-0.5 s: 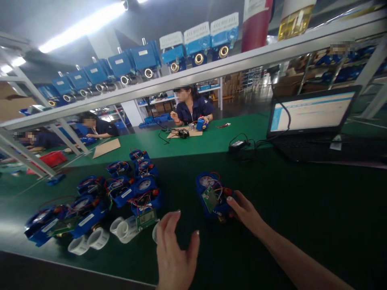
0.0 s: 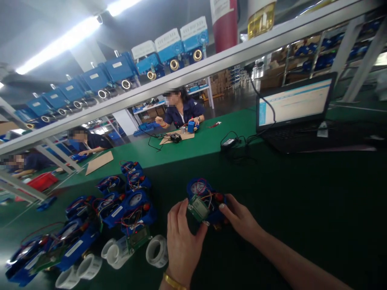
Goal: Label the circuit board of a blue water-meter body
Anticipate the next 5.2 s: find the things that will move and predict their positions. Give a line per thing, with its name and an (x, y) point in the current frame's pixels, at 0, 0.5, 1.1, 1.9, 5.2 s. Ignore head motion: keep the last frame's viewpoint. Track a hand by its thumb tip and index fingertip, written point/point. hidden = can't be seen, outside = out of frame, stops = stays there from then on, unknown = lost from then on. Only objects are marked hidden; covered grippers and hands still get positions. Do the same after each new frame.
green circuit board: (199, 209) (203, 213) (205, 215) (217, 207) (231, 224)
roll of barcode labels: (157, 251) (157, 251) (157, 251) (157, 251) (162, 266)
left hand: (197, 221)/(185, 201) (205, 225)/(189, 206) (209, 226)/(191, 208) (244, 222)/(211, 190) (156, 281)/(160, 284)
right hand: (219, 203)/(219, 200) (222, 202)/(220, 194) (223, 209)/(219, 192) (230, 211)/(223, 214) outside/(214, 289)

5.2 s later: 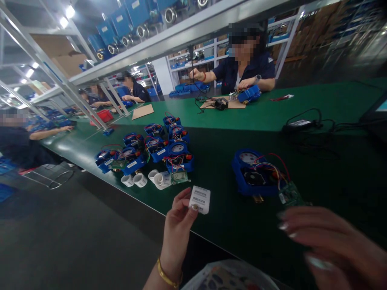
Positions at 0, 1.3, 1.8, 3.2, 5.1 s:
green circuit board: (292, 196) (292, 196) (292, 196) (292, 196) (281, 192)
roll of barcode labels: (200, 200) (185, 201) (183, 200) (187, 212) (192, 196)
small white barcode label: hidden hidden hidden (203, 212) (316, 174)
left hand: (196, 206)/(198, 209) (185, 209)/(189, 202) (182, 208)/(185, 200) (191, 209)/(193, 205) (204, 196)/(195, 184)
right hand: (277, 243)/(269, 236) (206, 210)/(204, 216) (212, 207)/(210, 216) (212, 214)/(205, 207) (288, 211)/(315, 187)

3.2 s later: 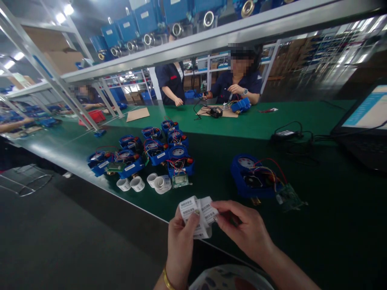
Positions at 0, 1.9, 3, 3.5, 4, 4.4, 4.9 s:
green circuit board: (290, 198) (278, 193) (282, 188) (280, 179) (271, 170) (268, 167) (266, 167)
roll of barcode labels: (193, 214) (193, 199) stops
small white barcode label: (210, 213) (307, 177) (308, 167) (310, 156) (274, 191) (265, 187) (265, 186)
left hand: (197, 211)/(197, 208) (207, 198)/(198, 187) (273, 188)/(273, 174) (268, 174)/(262, 170) (265, 163)/(256, 165) (265, 161)/(258, 164) (264, 160)/(257, 163)
right hand: (218, 215)/(212, 208) (286, 211)/(307, 188) (292, 198)/(305, 178) (302, 187)/(310, 168) (287, 193)/(282, 193) (276, 189)/(273, 189) (276, 188)/(273, 187)

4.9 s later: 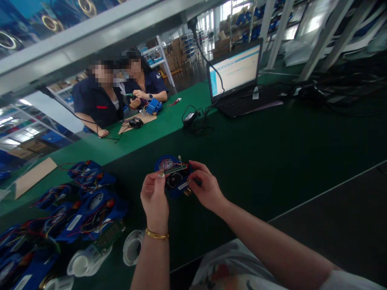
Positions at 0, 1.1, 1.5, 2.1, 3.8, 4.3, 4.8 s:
green circuit board: (175, 170) (174, 171) (177, 172) (183, 186) (183, 197) stops
left hand: (161, 173)/(162, 175) (160, 175)/(162, 177) (163, 175)/(164, 177) (171, 200)/(167, 193) (174, 204)/(176, 216) (177, 205)/(178, 215) (174, 203)/(173, 217)
right hand: (190, 181)/(188, 182) (184, 187)/(186, 184) (182, 186)/(190, 163) (194, 184)/(194, 193) unknown

